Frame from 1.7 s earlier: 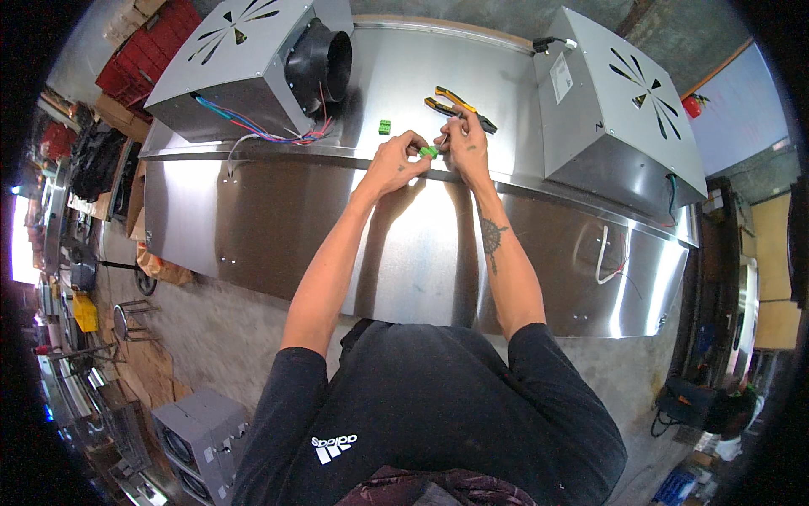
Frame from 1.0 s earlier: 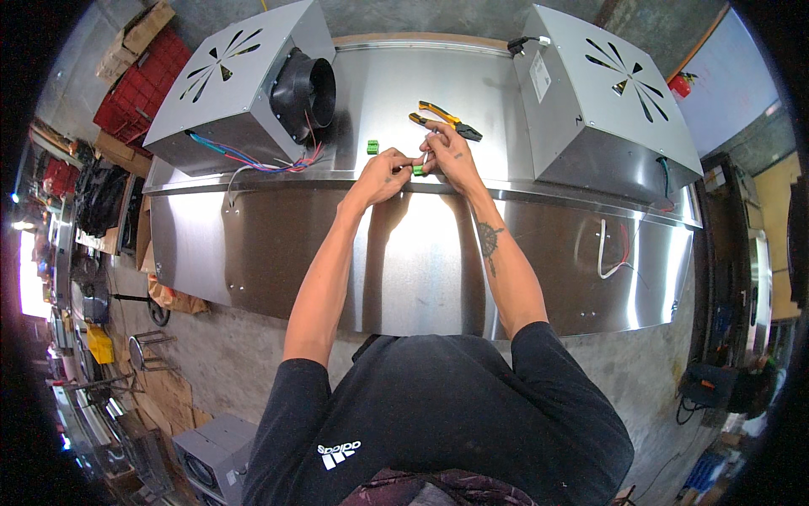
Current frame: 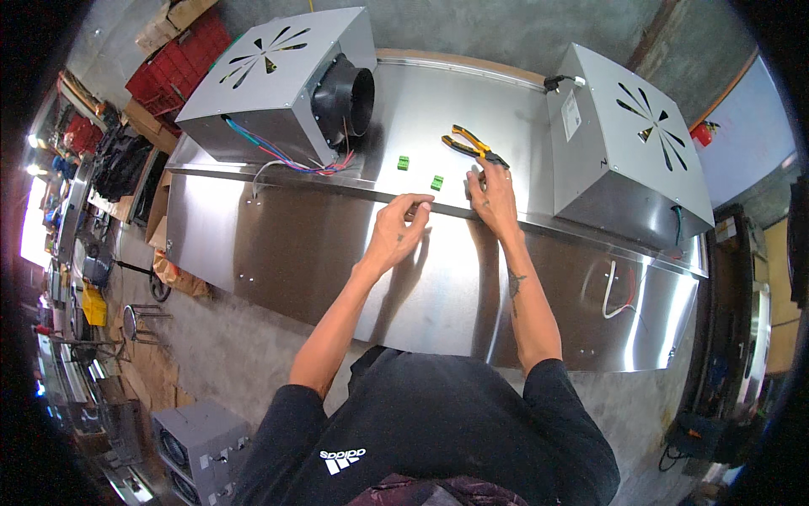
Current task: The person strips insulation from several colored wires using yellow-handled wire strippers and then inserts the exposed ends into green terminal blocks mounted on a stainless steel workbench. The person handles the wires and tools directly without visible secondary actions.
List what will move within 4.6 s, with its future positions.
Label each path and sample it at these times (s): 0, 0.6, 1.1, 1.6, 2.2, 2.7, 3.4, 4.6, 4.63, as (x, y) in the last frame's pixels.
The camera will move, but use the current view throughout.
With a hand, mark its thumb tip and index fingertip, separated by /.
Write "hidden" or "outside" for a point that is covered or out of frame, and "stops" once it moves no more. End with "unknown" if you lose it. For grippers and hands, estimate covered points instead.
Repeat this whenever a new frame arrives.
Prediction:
yellow-handled pliers: (477, 148) (477, 148) (477, 148) (477, 148) (464, 143) (452, 101) (346, 232) (308, 338) (308, 340)
white cable with colored wires: (259, 175) (259, 175) (259, 175) (259, 175) (259, 175) (255, 178) (290, 228) (265, 245) (265, 244)
left hand: (428, 207)/(432, 197) (552, 459)/(563, 452) (573, 453)/(595, 441) (551, 454)/(582, 435) (407, 420)/(409, 414) (292, 180)/(297, 162) (318, 257)/(320, 252) (307, 253)/(310, 248) (308, 252)/(310, 248)
right hand: (472, 172)/(479, 160) (479, 171)/(486, 159) (480, 170)/(488, 157) (478, 171)/(485, 158) (467, 155)/(474, 132) (466, 116)/(478, 82) (402, 232)/(405, 229) (351, 360)/(340, 342) (351, 362)/(340, 343)

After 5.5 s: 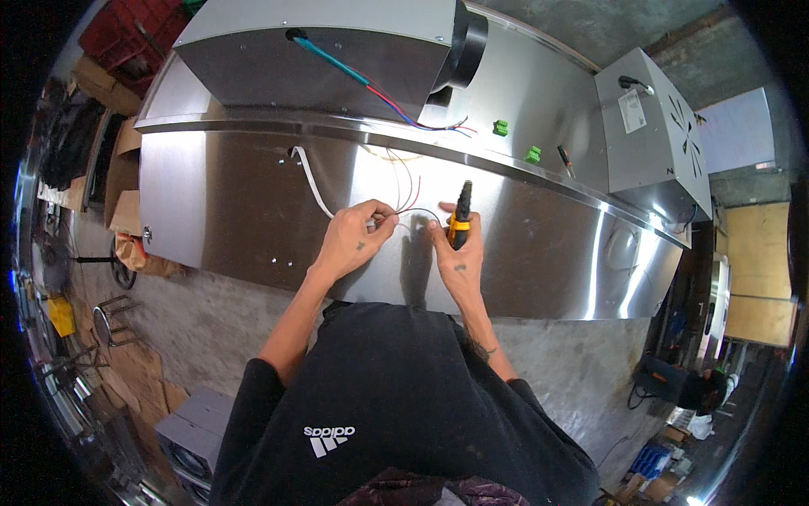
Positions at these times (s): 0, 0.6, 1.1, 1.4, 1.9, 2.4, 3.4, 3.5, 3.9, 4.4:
yellow-handled pliers: (460, 220) (460, 215) (463, 218) (463, 219) (463, 217) (464, 220) (423, 246) (419, 245) (418, 238) (444, 249)
left hand: (394, 218)/(390, 216) (398, 227)/(392, 219) (404, 226)/(399, 213) (404, 224)/(400, 214) (406, 224)/(402, 215) (403, 213)/(399, 208) (402, 195)/(397, 194) stops
right hand: (431, 223)/(444, 214) (437, 219)/(445, 219) (440, 220)/(447, 219) (440, 221)/(446, 220) (439, 218)/(444, 218) (440, 220)/(446, 219) (419, 247)/(409, 246) (417, 245)/(401, 245) (415, 239)/(402, 243) (447, 254)/(425, 247)

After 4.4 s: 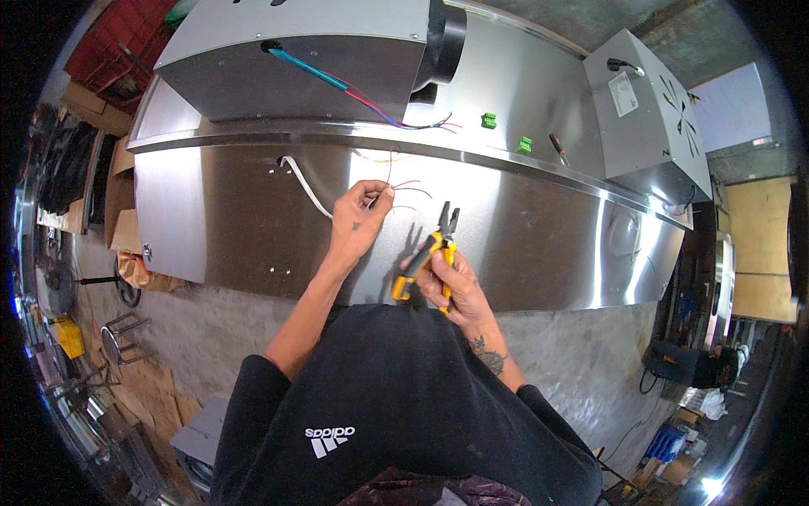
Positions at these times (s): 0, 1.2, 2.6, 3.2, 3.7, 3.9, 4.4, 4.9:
yellow-handled pliers: (437, 247) (414, 228) (407, 230) (407, 231) (409, 225) stops
left hand: (391, 192)/(387, 190) (394, 205)/(392, 201) (395, 219)/(398, 212) (393, 220)/(394, 213) (393, 219)/(392, 207) (393, 219)/(390, 206) (395, 212)/(391, 202) (397, 206)/(391, 200)
right hand: (441, 252)/(418, 246) (405, 228)/(404, 230) (402, 234)/(405, 230) (399, 235)/(399, 226) (393, 229)/(398, 225) (392, 230)/(396, 225) (394, 228)/(399, 218) (395, 225)/(407, 205)

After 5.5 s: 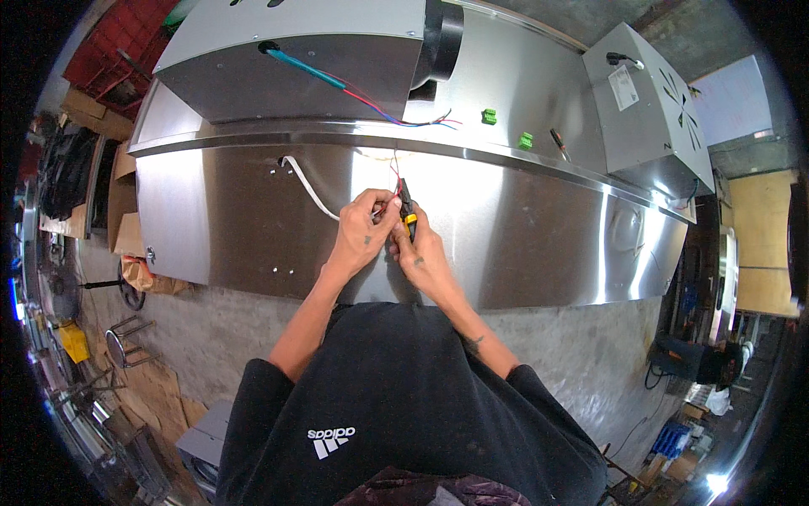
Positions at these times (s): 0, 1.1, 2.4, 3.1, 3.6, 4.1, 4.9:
left hand: (396, 203)/(390, 200) (397, 202)/(391, 196) (397, 204)/(390, 197) (395, 200)/(388, 197) (410, 213)/(389, 206) (407, 206)/(390, 202) (395, 200)/(389, 196)

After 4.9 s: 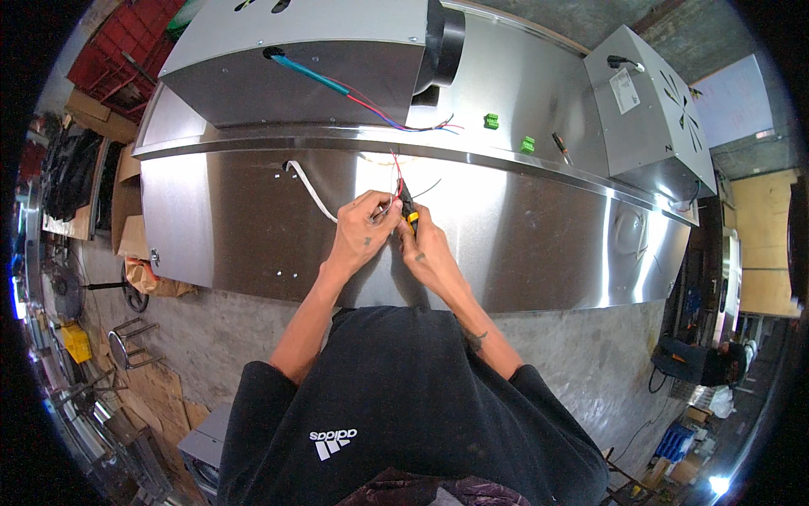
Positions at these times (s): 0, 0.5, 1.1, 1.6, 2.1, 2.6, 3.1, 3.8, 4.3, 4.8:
yellow-handled pliers: (410, 214) (408, 213) (406, 214) (406, 212) (404, 209) (449, 198) (495, 164) (425, 183) stops
white cable with colored wires: (331, 216) (331, 217) (329, 216) (329, 217) (332, 214) (320, 213) stops
left hand: (398, 205)/(392, 201) (395, 202)/(389, 201) (396, 204)/(389, 205) (396, 206)/(388, 204) (411, 215)/(375, 219) (387, 197)/(371, 201) (373, 193)/(368, 188) (369, 198)/(373, 198) (372, 207)/(376, 202) (382, 214)/(381, 202)
right hand: (401, 222)/(411, 208) (399, 222)/(409, 207) (397, 222)/(406, 207) (397, 222)/(408, 203) (399, 226)/(404, 202) (439, 207)/(448, 195) (490, 150)/(477, 153) (402, 193)/(409, 175) stops

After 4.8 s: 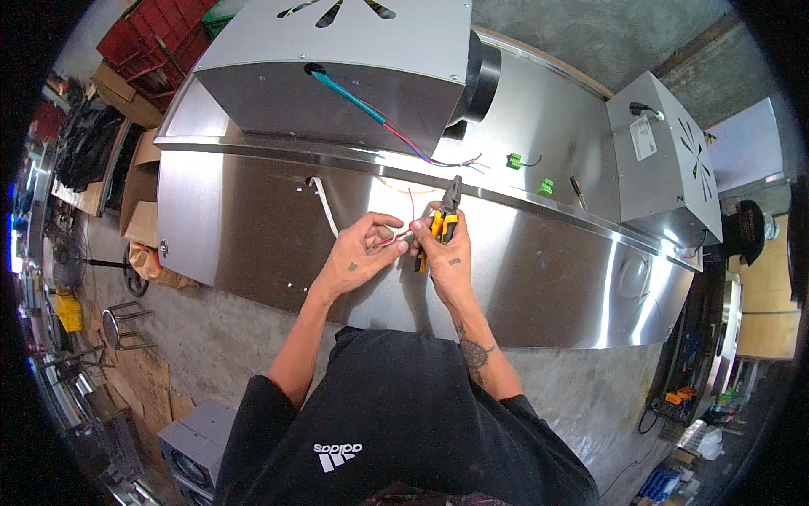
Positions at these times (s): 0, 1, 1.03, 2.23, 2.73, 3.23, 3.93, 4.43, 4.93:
yellow-handled pliers: (445, 219) (428, 262) (428, 263) (423, 249) (418, 239) (418, 241) (417, 246) stops
right hand: (416, 224)/(430, 207) (416, 267)/(421, 266) (415, 269)/(420, 267) (410, 257)/(420, 250) (409, 251)/(419, 236) (407, 254)/(418, 234) (408, 256)/(415, 235) stops

